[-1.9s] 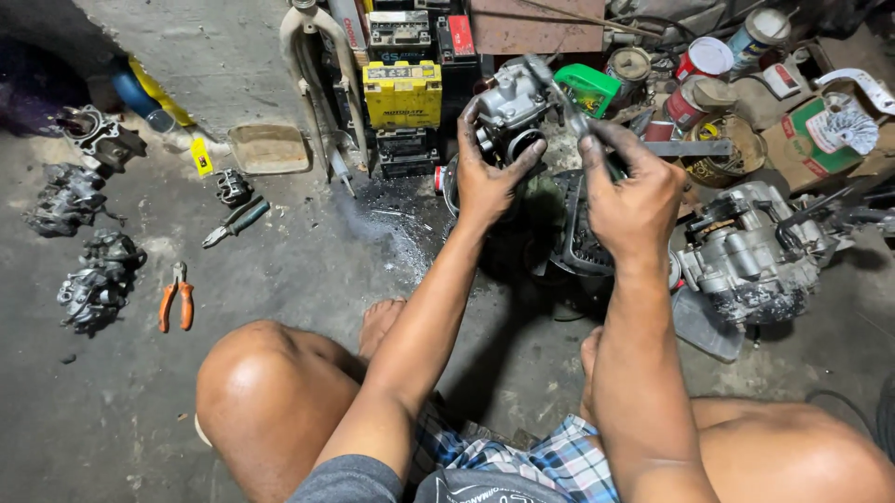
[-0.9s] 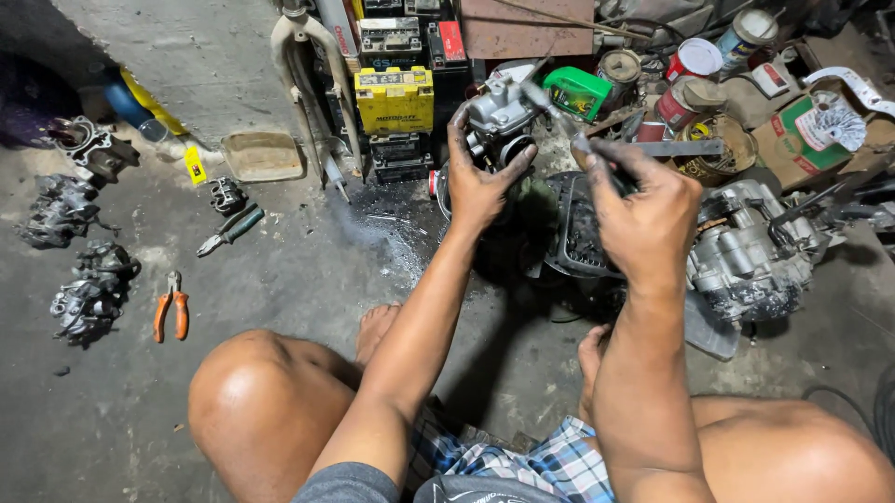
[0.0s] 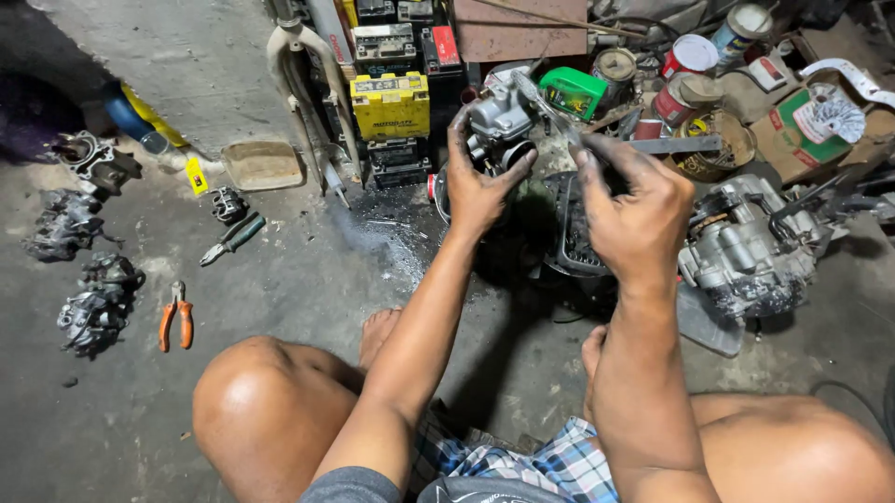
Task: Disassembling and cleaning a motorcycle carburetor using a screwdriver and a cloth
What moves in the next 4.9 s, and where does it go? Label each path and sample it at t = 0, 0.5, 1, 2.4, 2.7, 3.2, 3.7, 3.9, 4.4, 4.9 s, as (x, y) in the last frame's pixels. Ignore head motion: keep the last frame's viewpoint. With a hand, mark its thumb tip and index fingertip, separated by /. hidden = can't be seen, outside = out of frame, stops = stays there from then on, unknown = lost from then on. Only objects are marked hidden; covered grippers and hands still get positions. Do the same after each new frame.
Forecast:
silver carburetor body: (501, 119) (495, 116) (474, 120) (500, 160) (500, 157) (495, 155) (488, 151) (487, 152) (481, 134) (470, 121)
green-handled cleaning brush: (566, 133) (593, 136) (529, 206) (585, 134) (589, 133) (582, 136) (573, 144) (577, 136) (547, 198) (566, 150)
left hand: (536, 156)/(472, 107) (528, 152)/(467, 108) (476, 115)/(465, 104) (458, 132)/(487, 156) (457, 128)/(486, 154) (457, 132)/(484, 154) (445, 137)/(478, 150) (438, 124)/(489, 131) (428, 123)/(466, 132) (423, 117)/(473, 127)
right hand: (588, 158)/(582, 145) (620, 167)/(616, 152) (531, 233)/(538, 215) (604, 160)/(609, 155) (609, 159)/(612, 156) (609, 162)/(614, 159) (608, 175)/(609, 174) (606, 168)/(605, 166) (560, 213)/(558, 197) (581, 169)/(587, 165)

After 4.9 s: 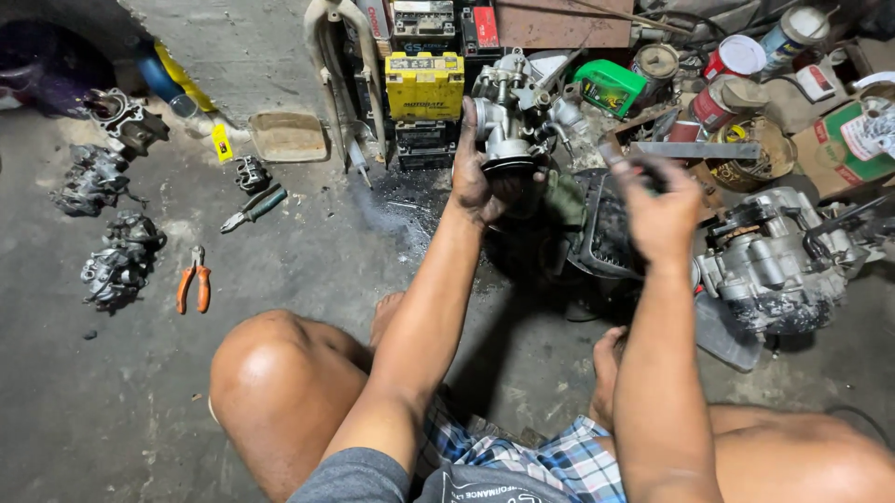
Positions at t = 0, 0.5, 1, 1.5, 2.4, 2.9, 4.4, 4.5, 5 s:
silver carburetor body: (509, 112) (520, 119) (520, 116) (507, 115) (492, 123) (496, 120) (513, 117) (512, 116) (514, 109)
green-handled cleaning brush: (604, 148) (627, 141) (608, 160) (600, 170) (638, 169) (565, 203) (587, 179) stops
left hand: (461, 104)/(512, 118) (482, 105)/(527, 108) (483, 110)/(523, 118) (492, 116)/(486, 100) (453, 111)/(489, 116) (445, 112)/(493, 107) (497, 117)/(486, 119) (499, 114)/(488, 116) (486, 113)/(481, 115)
right hand: (618, 169)/(625, 165) (651, 171)/(660, 162) (631, 182)/(642, 164) (634, 191)/(641, 178) (650, 180)/(648, 177) (571, 213)/(579, 204) (601, 188)/(601, 181) (605, 182)/(604, 183) (589, 193)/(596, 190)

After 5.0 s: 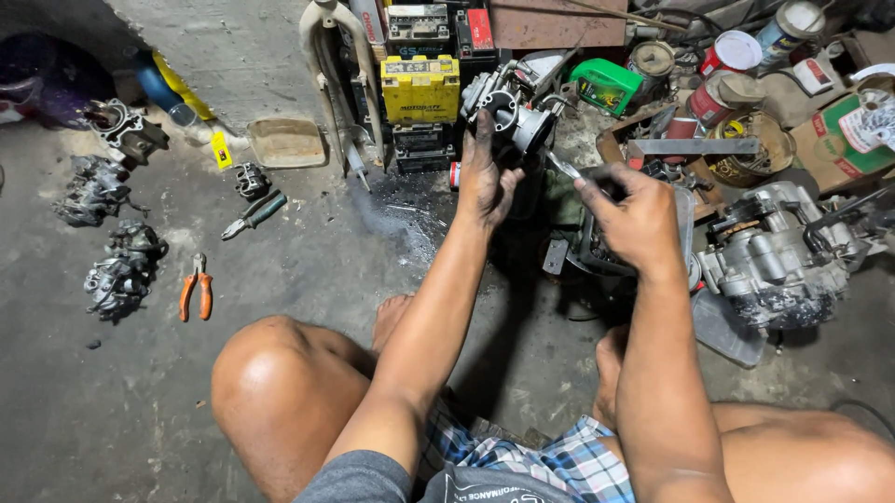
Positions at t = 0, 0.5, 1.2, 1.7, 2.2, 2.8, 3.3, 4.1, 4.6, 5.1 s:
silver carburetor body: (509, 109) (513, 114) (526, 119) (524, 118) (521, 121) (519, 120) (520, 122) (513, 121) (508, 118) (505, 110)
green-handled cleaning brush: (576, 175) (649, 153) (602, 164) (597, 150) (603, 166) (606, 165) (600, 169) (602, 170) (598, 170) (674, 129)
left hand: (480, 114)/(476, 116) (475, 121)/(502, 103) (486, 119)/(497, 111) (491, 114)/(496, 107) (484, 119)/(504, 107) (484, 125)/(511, 114) (490, 121)/(491, 108) (486, 121)/(490, 103) (479, 126)/(497, 107) (456, 115)/(506, 99)
right hand: (585, 191)/(591, 188) (661, 173)/(668, 163) (607, 176)/(609, 167) (611, 173)/(616, 163) (612, 181)/(617, 170) (628, 192)/(637, 170) (614, 188)/(614, 177) (629, 189)/(628, 180) (620, 196)/(627, 173) (687, 166)/(691, 152)

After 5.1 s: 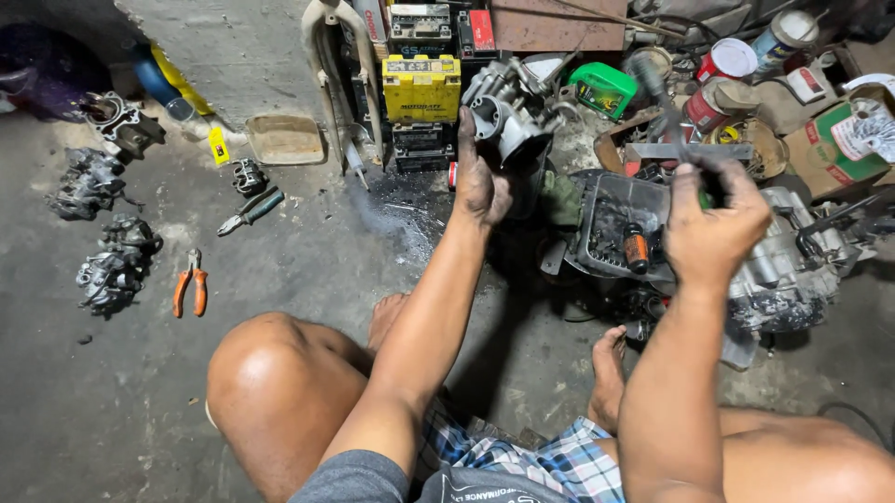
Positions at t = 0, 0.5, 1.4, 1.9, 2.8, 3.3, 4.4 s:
silver carburetor body: (508, 112) (492, 101) (504, 96) (503, 93) (501, 94) (499, 95) (492, 92)
green-handled cleaning brush: (675, 133) (548, 215) (584, 151) (566, 169) (553, 216) (611, 136) (560, 157)
left hand: (459, 116)/(509, 101) (492, 118)/(484, 107) (502, 114)/(451, 88) (494, 113)/(481, 116) (473, 113)/(487, 111) (487, 108)/(499, 96) (493, 111)/(490, 93)
right hand: (689, 170)/(692, 156) (550, 227)/(564, 216) (596, 177)/(604, 157) (584, 195)/(590, 177) (548, 224)/(555, 210) (622, 175)/(636, 158) (581, 194)/(581, 168)

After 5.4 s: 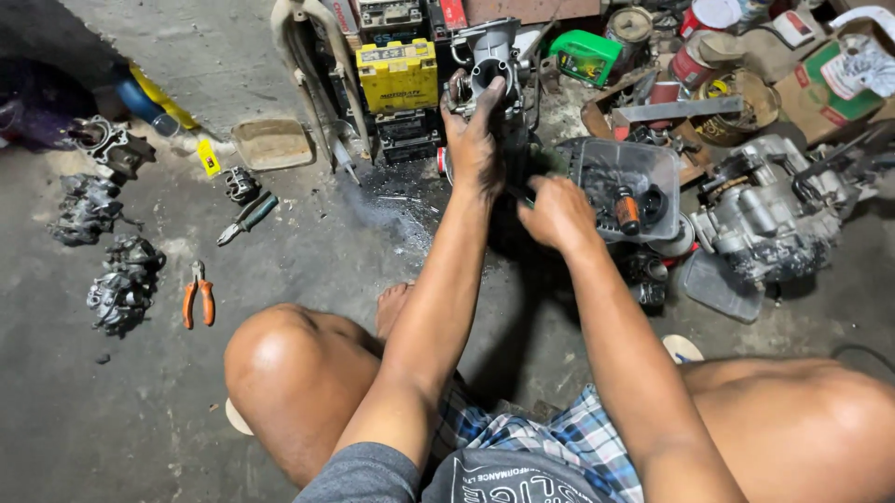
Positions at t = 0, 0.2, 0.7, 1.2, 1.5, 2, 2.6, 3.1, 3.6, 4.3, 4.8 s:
silver carburetor body: (488, 70) (499, 82) (572, 101) (631, 127) (627, 127) (611, 142) (609, 148) (594, 148) (556, 123) (480, 105) (469, 107)
round black carburetor diaphragm: (652, 204) (652, 204) hidden hidden hidden hidden (663, 177) (670, 151) (645, 179) (643, 187) (643, 187)
left hand: (496, 89)/(471, 73) (504, 100)/(474, 76) (592, 116)/(542, 112) (662, 161)/(595, 119) (655, 163)/(590, 121) (630, 170)/(578, 137) (622, 166)/(584, 136) (594, 149)/(583, 132) (558, 126)/(538, 109) (484, 107)/(457, 98) (473, 104)/(443, 94)
right hand: (527, 206)/(537, 187) (536, 192)/(554, 173) (609, 173)/(617, 143) (637, 197)/(656, 158) (714, 168)/(716, 155) (669, 201)/(682, 195) (678, 174)/(694, 175) (687, 150)/(702, 144) (663, 179)/(678, 156) (590, 155)/(591, 145) (482, 159)/(495, 141)

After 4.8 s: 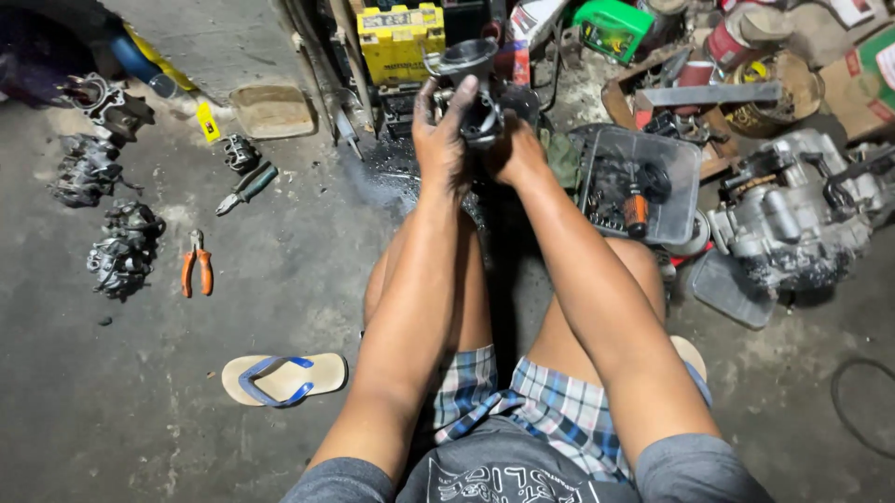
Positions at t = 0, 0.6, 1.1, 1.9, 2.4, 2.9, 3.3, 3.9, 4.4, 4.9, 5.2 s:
silver carburetor body: (467, 92) (482, 87) (487, 91) (568, 108) (591, 119) (594, 127) (597, 125) (592, 123) stops
left hand: (469, 90)/(442, 75) (485, 89)/(453, 75) (489, 91)/(461, 76) (574, 113)/(551, 89) (599, 123)/(574, 99) (603, 128)/(580, 104) (605, 129)/(582, 106) (599, 127)/(576, 105) (595, 125)/(574, 106) (599, 130)/(578, 102) (595, 129)/(571, 101)
right hand: (486, 146)/(502, 126) (479, 121)/(493, 103) (496, 112)/(510, 96) (657, 151)/(660, 134) (633, 202)/(640, 199) (618, 210)/(627, 197) (645, 153)/(650, 134) (682, 138)/(667, 134) (645, 163)/(677, 138) (617, 223)/(622, 217) (621, 225)/(623, 221)

